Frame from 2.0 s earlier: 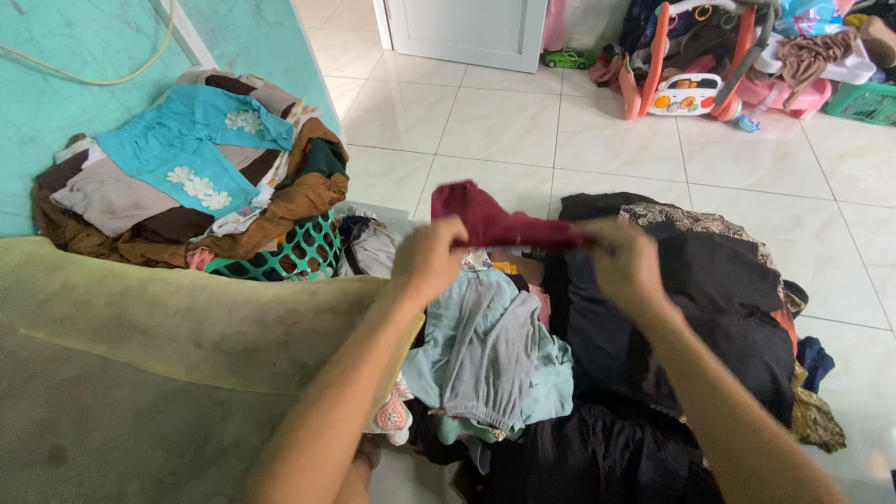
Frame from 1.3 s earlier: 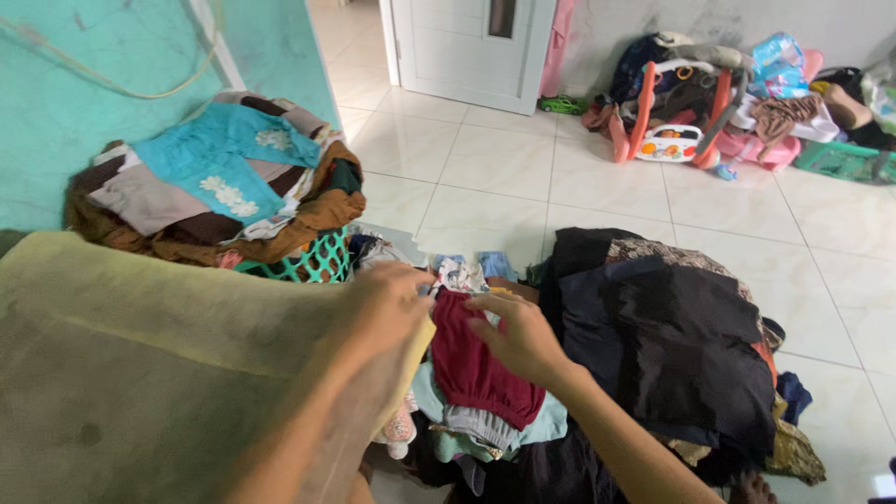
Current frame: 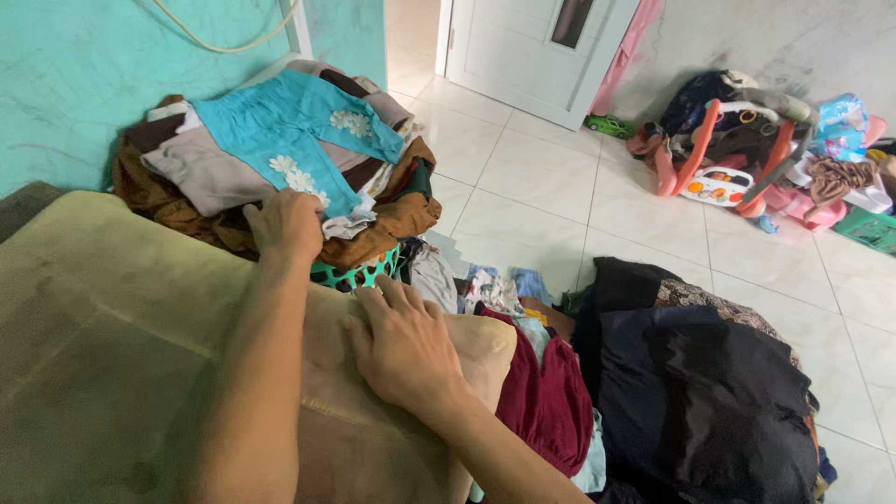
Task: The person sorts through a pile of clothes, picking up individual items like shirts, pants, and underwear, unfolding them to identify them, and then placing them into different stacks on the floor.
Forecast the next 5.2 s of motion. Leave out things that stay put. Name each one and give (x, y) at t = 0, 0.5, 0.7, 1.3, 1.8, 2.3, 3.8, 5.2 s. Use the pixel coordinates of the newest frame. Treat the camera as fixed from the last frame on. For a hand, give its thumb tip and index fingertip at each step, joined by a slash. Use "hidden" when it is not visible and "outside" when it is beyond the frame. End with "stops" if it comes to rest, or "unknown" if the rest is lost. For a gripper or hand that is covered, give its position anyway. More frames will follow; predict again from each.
turquoise pants with white flowers: (287, 129) (290, 129) (301, 161) (442, 347) (640, 395) outside (537, 421) (537, 421)
taupe pants: (207, 171) (207, 171) (207, 171) (207, 171) (207, 171) (207, 171) (207, 171) (281, 143)
left hand: (308, 220)/(316, 213) (305, 198)/(302, 201) (328, 250)/(330, 256) (379, 379)/(394, 351) (532, 358)/(531, 335) (697, 497)/(703, 464) (581, 386)/(581, 358) (215, 186)/(217, 175)
right hand: (347, 325)/(359, 296) (347, 326)/(365, 290) (357, 331)/(388, 261) (569, 400)/(536, 405) (876, 450)/outside outside/(783, 481) (570, 394)/(571, 379) (355, 309)/(362, 278)

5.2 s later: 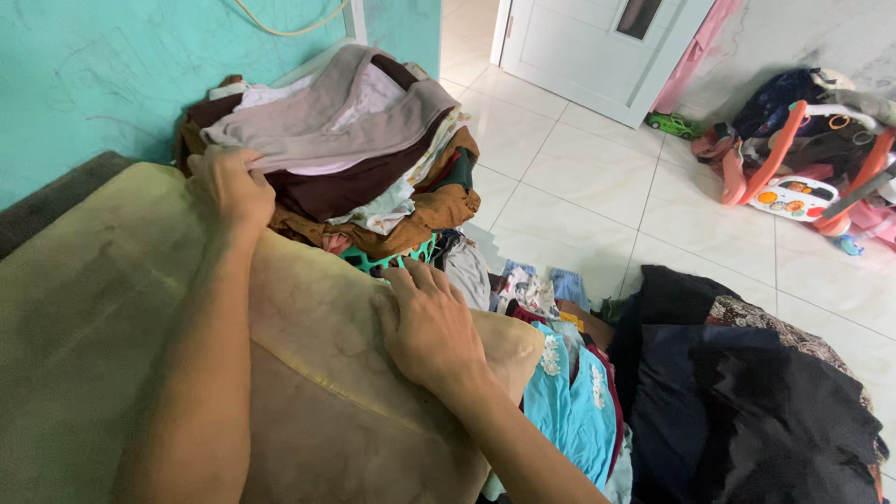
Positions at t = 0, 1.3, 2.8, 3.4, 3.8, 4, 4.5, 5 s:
taupe pants: (322, 129) outside (557, 422) stops
pale lilac shorts: (357, 95) (357, 95) (357, 95) (357, 95) (357, 95) (357, 95) (357, 95) (330, 119)
left hand: (258, 169)/(261, 159) outside (617, 421)/(622, 394) (345, 213)/(340, 198) (303, 165)/(282, 161) (301, 168)/(290, 174) (306, 168)/(291, 162) (334, 182)/(321, 189)
right hand: (379, 302)/(389, 270) outside (603, 429)/(607, 408) (402, 327)/(419, 282) (373, 288)/(388, 255) (369, 287)/(385, 255) stops

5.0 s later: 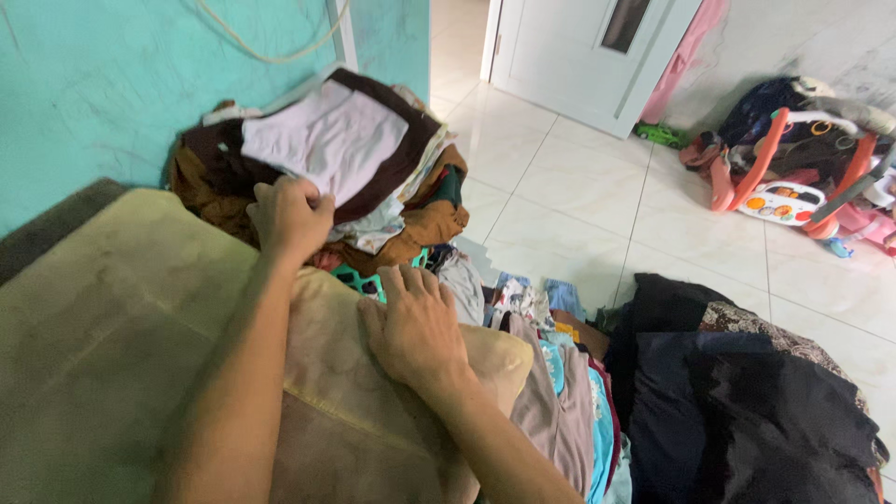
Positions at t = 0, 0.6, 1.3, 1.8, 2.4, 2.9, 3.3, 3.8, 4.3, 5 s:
pale lilac shorts: (326, 140) (374, 255) (729, 474) outside (631, 369) (580, 433) stops
left hand: (330, 199)/(318, 206) (416, 344)/(408, 337) (632, 484)/(661, 450) outside (563, 401)/(570, 393) (577, 418)/(576, 397) (442, 329)/(428, 307) (322, 250)/(289, 215) (317, 223)/(269, 168) (301, 201)/(272, 162)
right hand: (363, 302)/(382, 274) (413, 342)/(409, 307) outside/(844, 483) outside (688, 468)/(678, 455) (623, 460)/(620, 440) (480, 419)/(482, 375) (356, 339)/(380, 286) (348, 322)/(373, 274) (346, 318)/(374, 279)

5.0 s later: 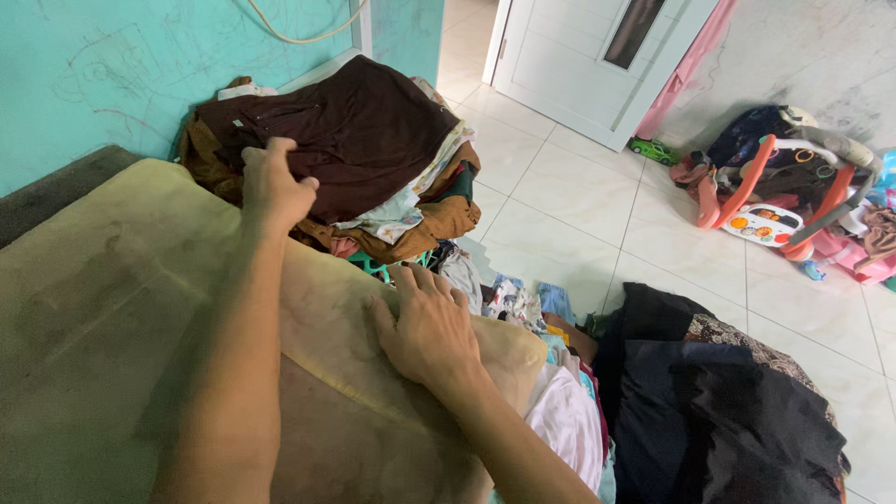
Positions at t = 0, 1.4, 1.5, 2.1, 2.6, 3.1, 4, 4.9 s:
dark brown pants: (343, 137) (353, 167) (368, 188) (269, 294) (301, 417) outside (591, 411) (572, 436)
left hand: (322, 184)/(295, 143) (297, 228)/(290, 204) (299, 240)/(290, 216) (75, 285)/(56, 242) outside/(519, 452) unknown
right hand: (371, 300)/(396, 265) (386, 301)/(401, 275) (395, 301)/(414, 264) (453, 340)/(443, 286) outside/(532, 491) outside outside/(660, 495) (389, 344)/(405, 294)

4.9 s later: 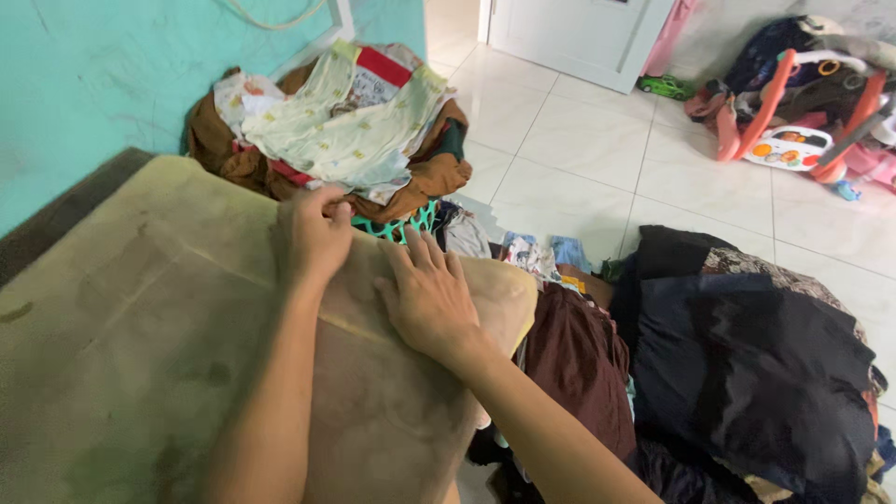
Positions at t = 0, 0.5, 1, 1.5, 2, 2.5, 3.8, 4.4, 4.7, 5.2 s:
pale yellow patterned pants: (343, 129) (343, 129) (348, 116) (383, 157) (442, 229) (733, 364) (673, 245) (586, 364) stops
left hand: (347, 205)/(341, 194) (335, 171)/(312, 139) (332, 168)/(326, 137) (391, 242)/(389, 196) (492, 299)/(490, 285) (753, 339)/(742, 319) (617, 233)/(611, 233) (585, 357)/(591, 327) (511, 280)/(508, 245) (351, 202)/(339, 186)
right hand: (381, 283)/(390, 240) (355, 211)/(369, 168) (355, 213)/(369, 171) (399, 245)/(402, 227) (519, 294)/(519, 283) (866, 366)/(840, 363) (752, 277)/(748, 265) (629, 382)/(625, 360) (540, 327)/(546, 295) (416, 291)/(419, 247)

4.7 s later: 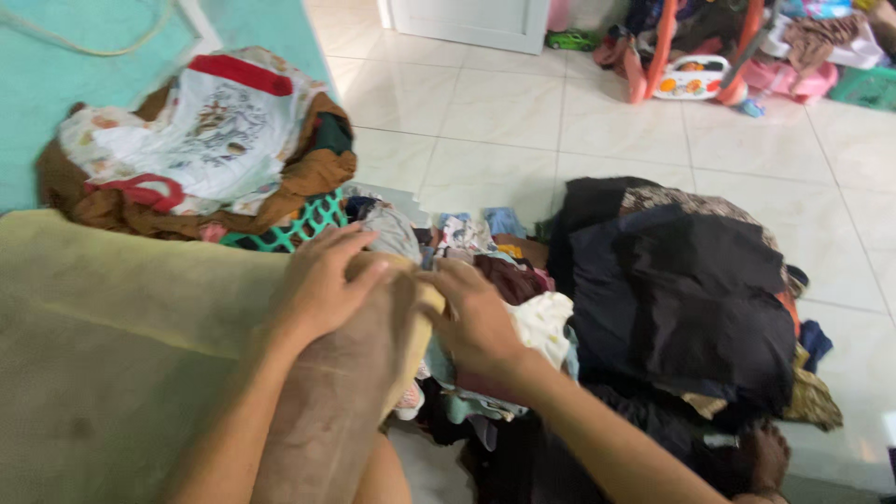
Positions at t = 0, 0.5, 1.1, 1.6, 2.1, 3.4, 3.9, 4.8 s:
white printed shirt with red hem: (227, 133) (227, 133) (227, 133) (227, 133) (218, 123) (449, 248) (610, 289) (510, 302)
left hand: (382, 270)/(375, 236) (216, 225)/(202, 212) (208, 210)/(202, 198) (229, 208)/(232, 184) (232, 177)/(232, 175) (372, 269)/(385, 239) (441, 257)/(443, 261) (456, 326)/(449, 330)
right hand: (424, 310)/(424, 277) (285, 302)/(281, 258) (212, 238)/(229, 205) (220, 231)/(239, 201) (226, 232)/(244, 178) (514, 221)/(504, 191) (852, 239)/(851, 207) (597, 348)/(588, 339)

